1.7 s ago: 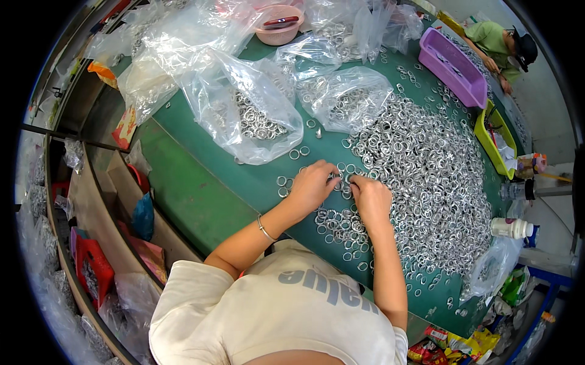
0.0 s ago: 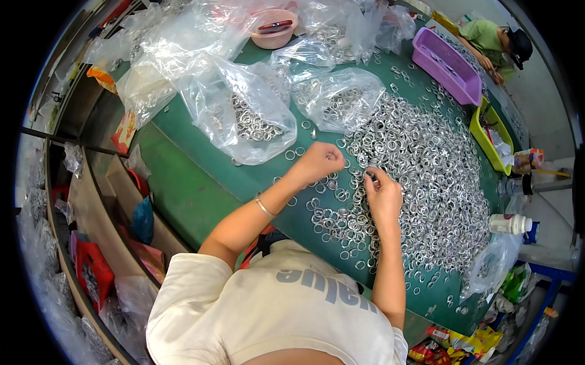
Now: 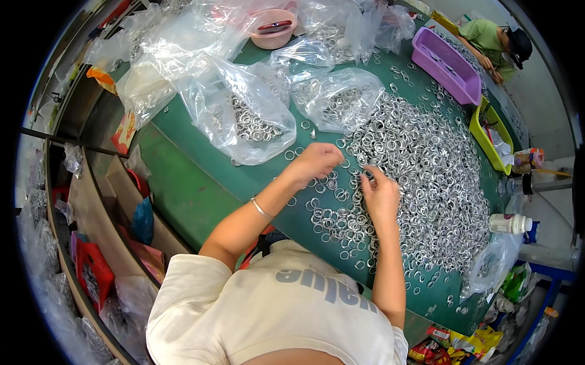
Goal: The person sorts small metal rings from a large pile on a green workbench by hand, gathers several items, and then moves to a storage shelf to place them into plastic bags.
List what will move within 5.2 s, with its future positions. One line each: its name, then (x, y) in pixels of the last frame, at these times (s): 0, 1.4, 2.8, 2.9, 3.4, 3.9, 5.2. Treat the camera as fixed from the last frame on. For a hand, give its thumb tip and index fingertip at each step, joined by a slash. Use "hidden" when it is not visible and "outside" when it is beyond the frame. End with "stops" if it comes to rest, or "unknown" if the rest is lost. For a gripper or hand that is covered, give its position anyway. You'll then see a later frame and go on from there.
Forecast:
handful of silver metal rings: hidden hidden (325, 233) (326, 230) (328, 239) (323, 237) (301, 238)
left hand: (340, 159)/(336, 162) (343, 202)/(351, 206) (337, 218)/(349, 221) (335, 210)/(345, 213) (342, 225)/(350, 224) (334, 219)/(345, 228) (314, 223)/(314, 234)
right hand: (363, 177)/(366, 171) (363, 180)/(364, 181) (353, 185)/(358, 183) (351, 194)/(355, 193) (336, 187)/(338, 174) (330, 180)/(331, 175) (316, 168)/(316, 158)

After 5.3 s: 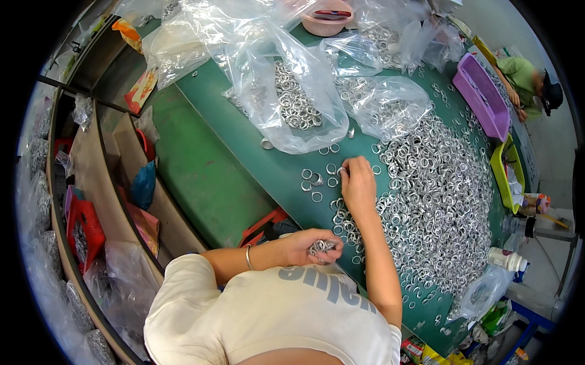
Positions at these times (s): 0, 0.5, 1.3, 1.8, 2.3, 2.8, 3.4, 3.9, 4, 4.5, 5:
handful of silver metal rings: (321, 247) (323, 266) (321, 262) (325, 258) (327, 261) (326, 260) (330, 263) (319, 259) (319, 261) (322, 219) (334, 213)
left hand: (338, 239)/(334, 248) (345, 264)/(338, 271) (341, 260)/(345, 268) (343, 251)/(345, 260) (343, 253)/(342, 264) (345, 249)/(351, 261) (350, 256)/(347, 267) (340, 252)/(341, 261) (340, 255)/(341, 262) (331, 221)/(331, 215) (337, 218)/(337, 210)
right hand: (345, 172)/(347, 165) (337, 175)/(338, 168) (322, 185)/(326, 175) (327, 191)/(328, 190) (314, 189)/(319, 184) (406, 231)/(395, 245) (367, 208)/(372, 205) (358, 215)/(362, 213) (358, 217)/(361, 215) (386, 220)/(378, 209) (358, 216)/(360, 213)

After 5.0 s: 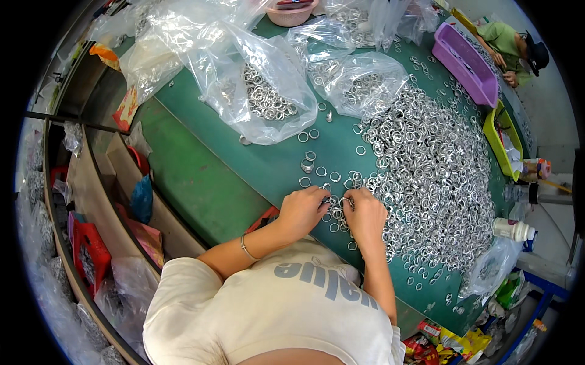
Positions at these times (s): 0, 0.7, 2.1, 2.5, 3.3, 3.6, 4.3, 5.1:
handful of silver metal rings: (324, 201) hidden (307, 230) (304, 226) (334, 211) (321, 197) hidden hidden
left hand: (327, 205)/(327, 197) (325, 201)/(325, 196) (313, 207)/(321, 215) (310, 203)/(319, 208) (332, 185)/(349, 185) (314, 172)/(326, 172) (252, 128)/(241, 97) (331, 225)/(338, 208)
right hand: (349, 200)/(351, 198) (344, 199)/(345, 193) (328, 189)/(332, 183) (333, 194)/(340, 189) (355, 205)/(346, 202) (371, 209)/(371, 203) (362, 196)/(366, 188) (352, 228)/(359, 217)

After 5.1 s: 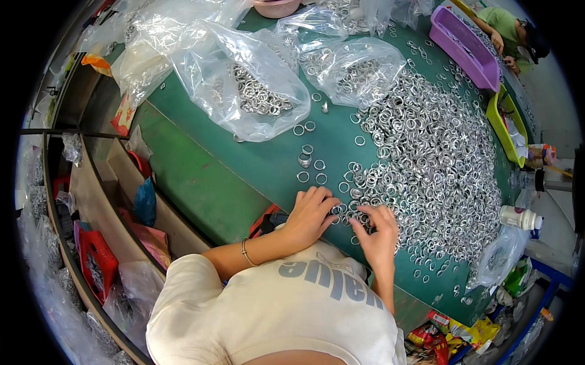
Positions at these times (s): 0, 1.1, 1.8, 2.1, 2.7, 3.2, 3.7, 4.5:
small bunch of silver rings: hidden hidden (371, 225) (407, 232) (403, 228) (406, 222) (395, 225) hidden
left hand: (333, 219)/(339, 202) (340, 226)/(343, 213) (333, 222)/(332, 217) (343, 234)/(335, 237) (358, 214)/(355, 208) (362, 209)/(359, 202) (358, 205)/(342, 216) (333, 199)/(333, 209)
right hand: (355, 221)/(361, 210) (365, 225)/(369, 221) (366, 218)/(371, 220) (418, 226)/(416, 230) (397, 214)/(399, 210) (400, 213)/(403, 212) (384, 215)/(387, 212) (363, 209)/(372, 204)

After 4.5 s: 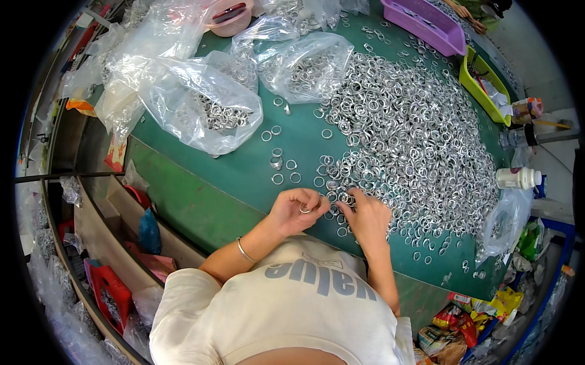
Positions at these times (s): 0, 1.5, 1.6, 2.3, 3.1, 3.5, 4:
small bunch of silver rings: (305, 209) (308, 184) (306, 188) hidden hidden (325, 161) (310, 161)
small bunch of silver rings: hidden (372, 210) (375, 211) (385, 199) (380, 191) (383, 181) (354, 177)
left hand: (310, 195)/(311, 204) (319, 180)/(324, 176) (321, 182)/(325, 178) (342, 186)/(341, 179) (341, 174)/(340, 166) (342, 162)/(343, 160) (328, 158)/(329, 156)
right hand: (345, 200)/(353, 194) (373, 199)/(371, 198) (370, 197)/(368, 195) (373, 193)/(374, 188) (382, 175)/(381, 180) (371, 170)/(371, 170) (348, 175)/(356, 175)

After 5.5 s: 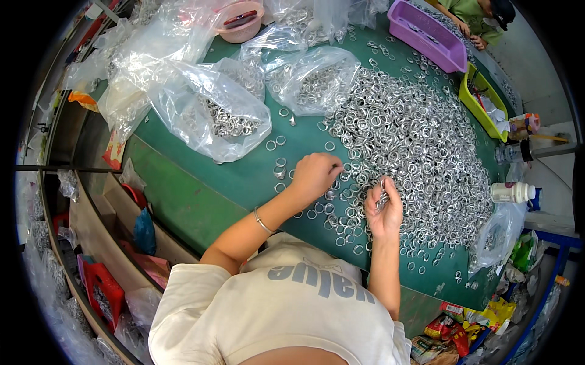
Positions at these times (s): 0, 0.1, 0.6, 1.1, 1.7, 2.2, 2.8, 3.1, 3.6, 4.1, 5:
small bunch of silver rings: hidden (325, 163) (329, 177) (334, 192) (336, 194) (337, 198) (352, 226) (359, 239) (355, 223) (355, 234) (356, 254)
small bunch of silver rings: (381, 198) (380, 198) hidden hidden hidden hidden hidden hidden (398, 245) (410, 261) hidden
small silver metal piece: hidden hidden (355, 190) (360, 196) (417, 228) (475, 287) hidden hidden hidden hidden hidden
left hand: (340, 170)/(339, 166) (342, 165)/(341, 166) (350, 184)/(345, 193) (354, 197)/(355, 200) (354, 200)/(357, 199) (353, 205)/(356, 205) (368, 216)/(369, 221) (378, 232)/(382, 232) (366, 227)/(367, 221) (371, 231)/(372, 218) (373, 238)/(372, 251)
right hand: (389, 180)/(383, 180) (386, 183)/(380, 180) (353, 193)/(352, 185) (362, 196)/(359, 195) (421, 233)/(419, 232) (477, 287)/(474, 288) (475, 279)/(471, 280) (444, 269)/(434, 271) (393, 239)/(399, 233) (417, 241)/(413, 242) (391, 256)/(384, 252)

